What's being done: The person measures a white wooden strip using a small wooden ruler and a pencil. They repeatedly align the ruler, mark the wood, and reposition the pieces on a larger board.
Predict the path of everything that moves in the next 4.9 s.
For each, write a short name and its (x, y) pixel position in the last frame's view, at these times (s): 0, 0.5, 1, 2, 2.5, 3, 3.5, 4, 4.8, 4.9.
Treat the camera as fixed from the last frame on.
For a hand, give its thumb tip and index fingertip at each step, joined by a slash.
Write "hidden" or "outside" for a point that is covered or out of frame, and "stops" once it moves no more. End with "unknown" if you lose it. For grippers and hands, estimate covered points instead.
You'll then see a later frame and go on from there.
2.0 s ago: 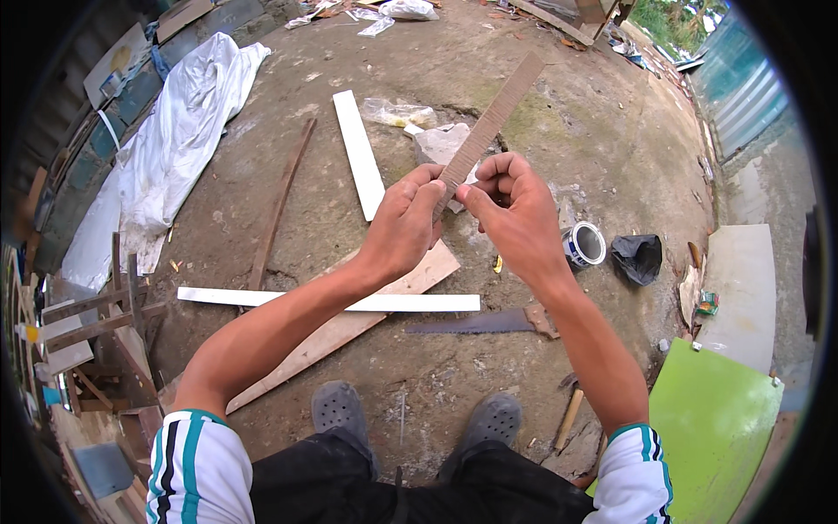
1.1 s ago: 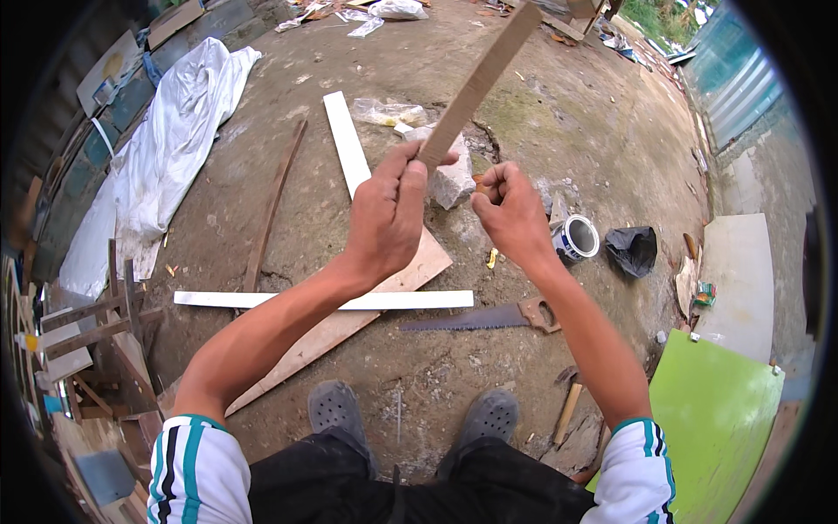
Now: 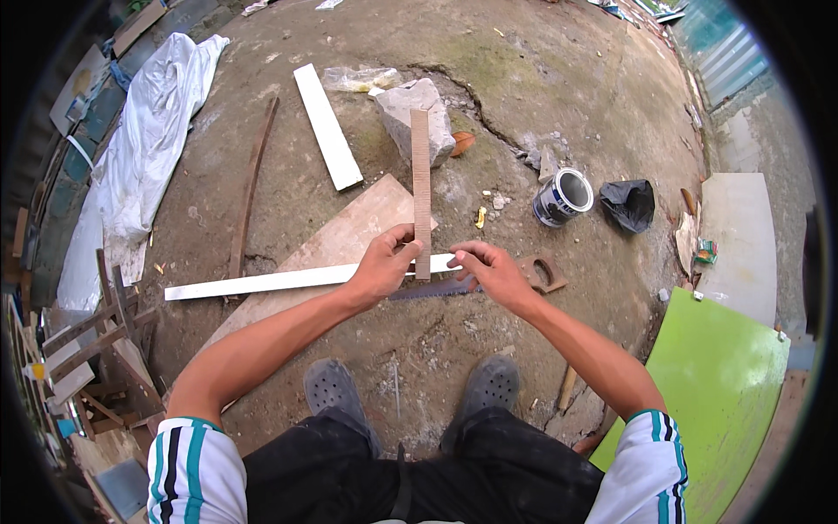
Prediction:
small wooden ruler slat: (422, 194) (445, 233) (457, 257) (440, 271) (436, 267) stops
left hand: (420, 241)/(425, 232) (444, 281)/(443, 262) (342, 276)/(331, 243) (376, 269)/(376, 261) (379, 269)/(380, 265) (380, 264)/(378, 259) (375, 266)/(371, 262) (375, 273)/(378, 262) stops
right hand: (458, 257)/(451, 255) (456, 265)/(450, 261) (487, 267)/(485, 268) (478, 267)/(472, 263) (473, 263)/(469, 262) (468, 265)/(468, 263) (466, 261)/(467, 259) (467, 261)/(468, 260) (470, 267)/(469, 258) (470, 268)/(470, 259)

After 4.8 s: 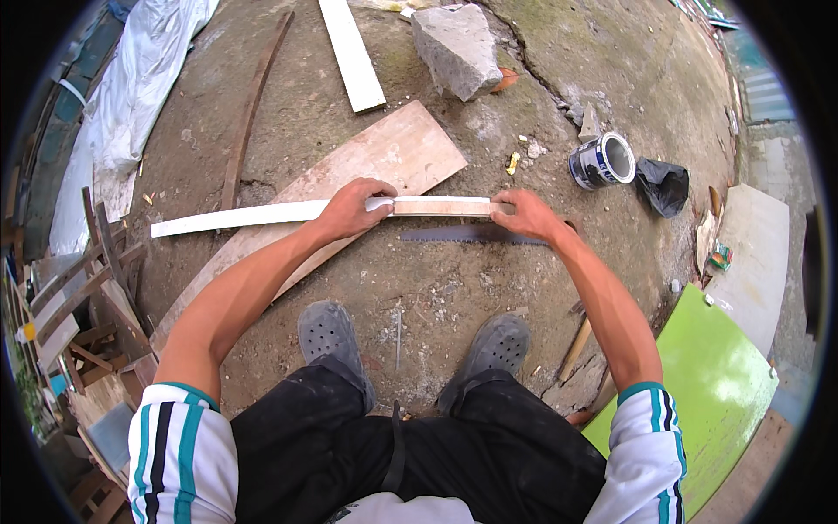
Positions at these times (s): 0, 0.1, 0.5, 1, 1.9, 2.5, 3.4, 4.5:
small wooden ruler slat: (453, 207) (452, 207) (452, 207) (451, 206) (453, 205) (453, 206) (457, 207) (497, 159)
long white wooden strip: (319, 211) (318, 210) (317, 210) (315, 210) (311, 209) (312, 209) (316, 210) (365, 176)
left hand: (390, 209)/(392, 197) (390, 209)/(391, 196) (388, 212)/(388, 198) (388, 211)/(385, 197) (386, 213)/(379, 198) (388, 211)/(379, 197) (388, 213)/(380, 199) (418, 172)/(414, 163)
right hand: (494, 215)/(493, 204) (494, 215)/(494, 205) (495, 214)/(494, 203) (494, 214)/(492, 203) (494, 213)/(491, 201) (494, 214)/(491, 204) (499, 216)/(496, 206) (547, 161)/(542, 145)

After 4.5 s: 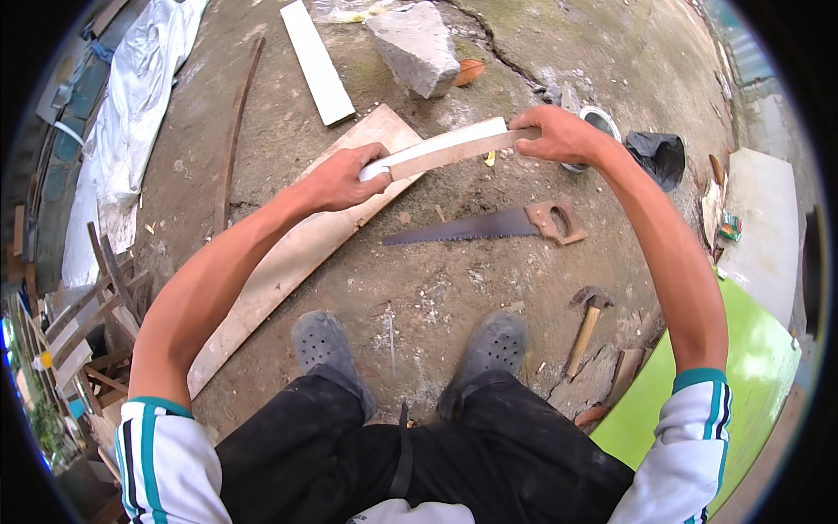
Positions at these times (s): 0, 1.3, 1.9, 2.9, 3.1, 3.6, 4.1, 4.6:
small wooden ruler slat: (465, 151) (490, 125) (471, 130) (471, 140) (475, 142) (496, 52) outside outside
long white wooden strip: (334, 186) (321, 183) (310, 188) (309, 195) (310, 197) (315, 125) outside outside
left hand: (385, 175)/(382, 167) (399, 163)/(396, 161) (374, 173)/(379, 165) (380, 177)/(387, 169) (384, 177)/(386, 173) (374, 90)/(371, 89) unknown
right hand: (518, 144)/(512, 129) (556, 124)/(545, 110) (538, 127)/(529, 109) (537, 135)/(529, 118) (539, 138)/(532, 121) (552, 88)/(551, 85) outside outside

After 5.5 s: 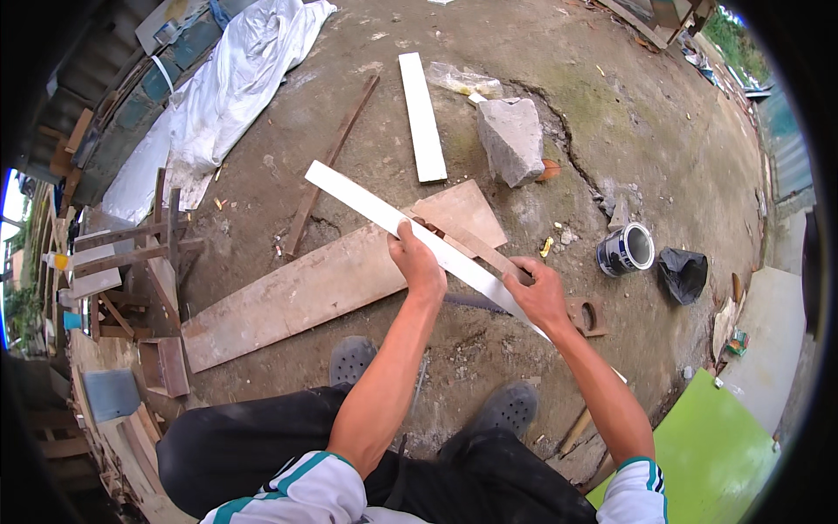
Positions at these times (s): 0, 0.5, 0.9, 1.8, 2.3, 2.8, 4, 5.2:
small wooden ruler slat: (474, 245) (465, 254) (464, 254) (459, 256) (460, 256) (458, 257) (457, 259) (444, 267)
long white wooden strip: (469, 272) (467, 276) (466, 278) (465, 280) (464, 279) (463, 280) (463, 282) (465, 296)
left hand: (403, 219)/(411, 222) (403, 230)/(408, 229) (401, 231)/(406, 234) (400, 234)/(404, 234) (399, 234)/(404, 235) (398, 236)/(401, 234) (389, 242)/(399, 232) (392, 247)/(395, 245)
right hand: (507, 275)/(510, 264) (498, 282)/(502, 268) (497, 283)/(500, 269) (492, 285)/(495, 270) (493, 285)/(496, 270) (490, 285)/(494, 271) (489, 286)/(494, 272) (478, 293)/(478, 281)

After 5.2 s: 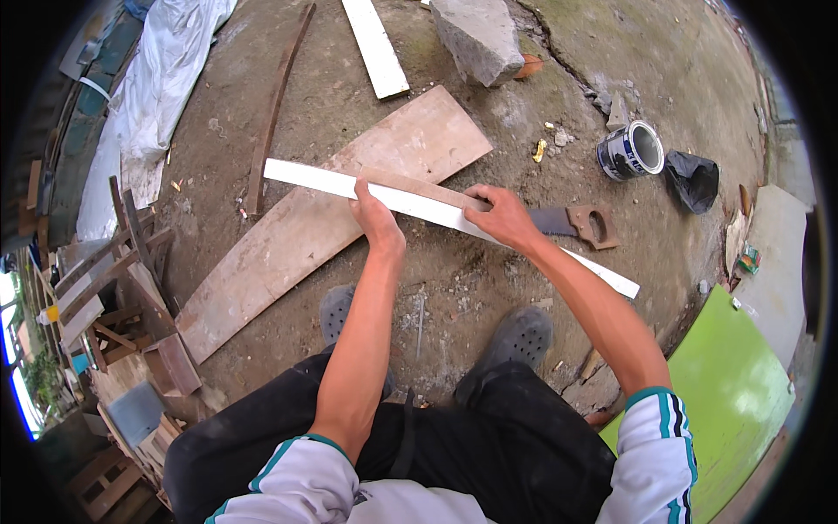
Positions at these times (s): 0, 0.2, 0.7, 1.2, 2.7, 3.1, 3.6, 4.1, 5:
small wooden ruler slat: (424, 189) (425, 198) (425, 197) (425, 196) (467, 182) (500, 191) (505, 222) (474, 289) (477, 289)
long white wooden strip: (454, 217) (470, 229) (469, 230) (467, 228) (478, 228) (477, 227) (476, 229) (479, 229) (473, 228)
left hand: (359, 178)/(365, 175) (368, 183)/(345, 180) (448, 238)/(458, 223) (453, 222)/(453, 214) (447, 210)/(440, 209) (452, 215)/(445, 210) stops
right hand: (468, 213)/(467, 199) (463, 217)/(464, 203) (461, 214)/(460, 205) (462, 212)/(461, 207) (497, 210)/(498, 206) (531, 223)/(531, 219) (541, 252)/(540, 245) (515, 294)/(518, 284) (550, 283)/(554, 280)

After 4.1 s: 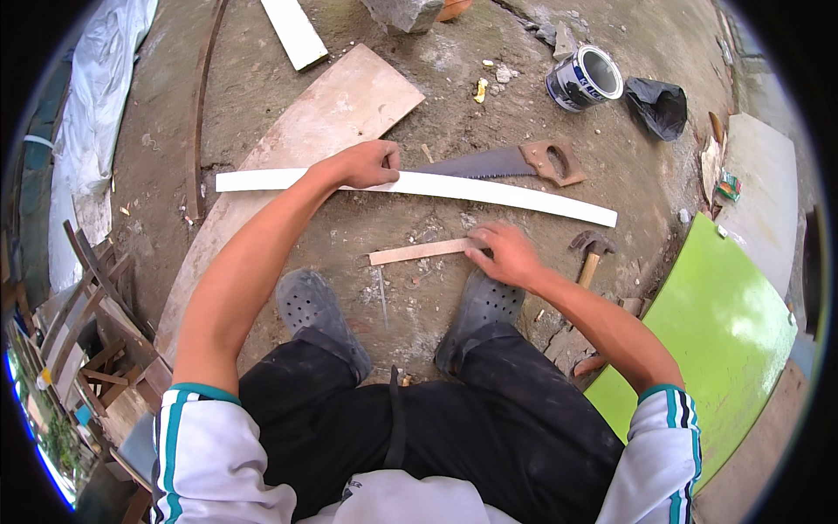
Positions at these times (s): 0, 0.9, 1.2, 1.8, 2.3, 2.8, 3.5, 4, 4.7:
small thin pencil: hidden (511, 225) (442, 189) (404, 169) stops
right hand: (476, 246)/(478, 235) (513, 228)/(517, 224) (447, 191)/(446, 185) (412, 170)/(405, 160) stops

